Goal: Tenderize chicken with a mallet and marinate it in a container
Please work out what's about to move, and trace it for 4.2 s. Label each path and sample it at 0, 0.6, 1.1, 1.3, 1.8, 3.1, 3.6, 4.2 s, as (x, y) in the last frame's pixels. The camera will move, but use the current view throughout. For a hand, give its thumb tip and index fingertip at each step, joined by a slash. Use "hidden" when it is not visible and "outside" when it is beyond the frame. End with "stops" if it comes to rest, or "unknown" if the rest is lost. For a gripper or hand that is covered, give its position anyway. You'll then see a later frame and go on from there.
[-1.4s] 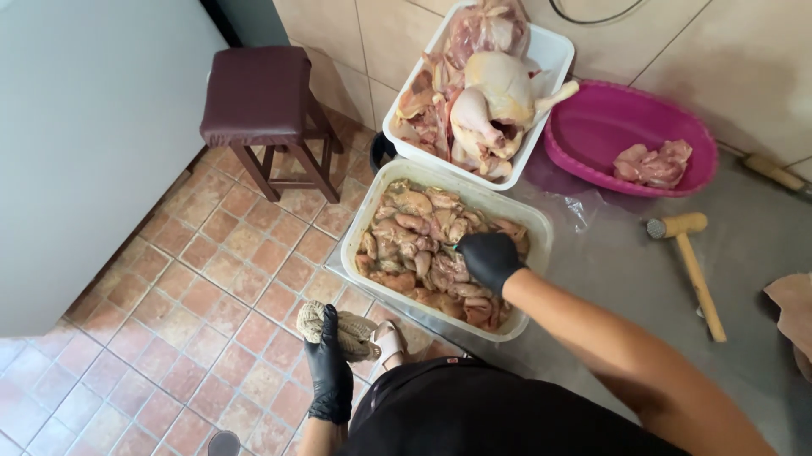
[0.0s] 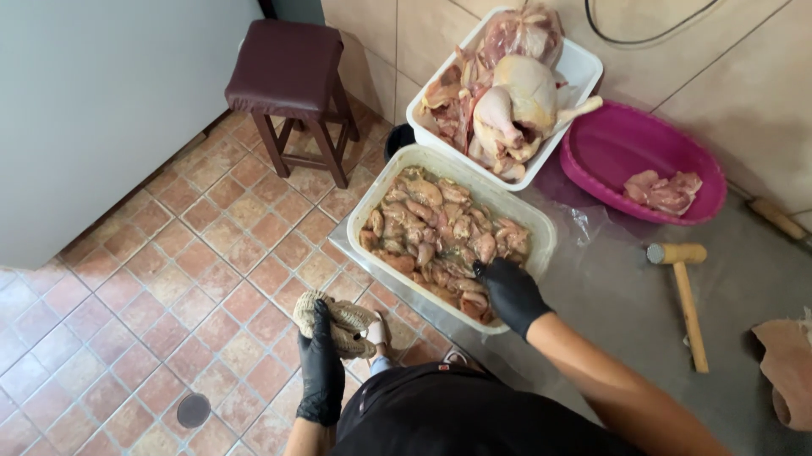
fork with teal handle: (475, 266) (513, 270) (432, 196) (442, 202) (485, 233) (530, 229) (503, 240) (527, 234)
beige knitted cloth: (335, 324) (322, 346) (315, 346) (312, 345) (336, 314) (348, 313) (342, 323) (350, 305)
left hand: (317, 308)/(327, 297) (302, 329)/(320, 323) (295, 331)/(304, 320) (290, 329)/(303, 319) (321, 297)/(327, 288) (335, 296)/(339, 288) (326, 306)/(337, 301) (346, 296)/(349, 287)
right hand: (482, 277)/(475, 272) (541, 275)/(515, 263) (452, 212)/(449, 206) (461, 218)/(460, 211) (508, 244)/(508, 244) (551, 254)/(541, 226) (532, 259)/(516, 241) (545, 263)/(530, 241)

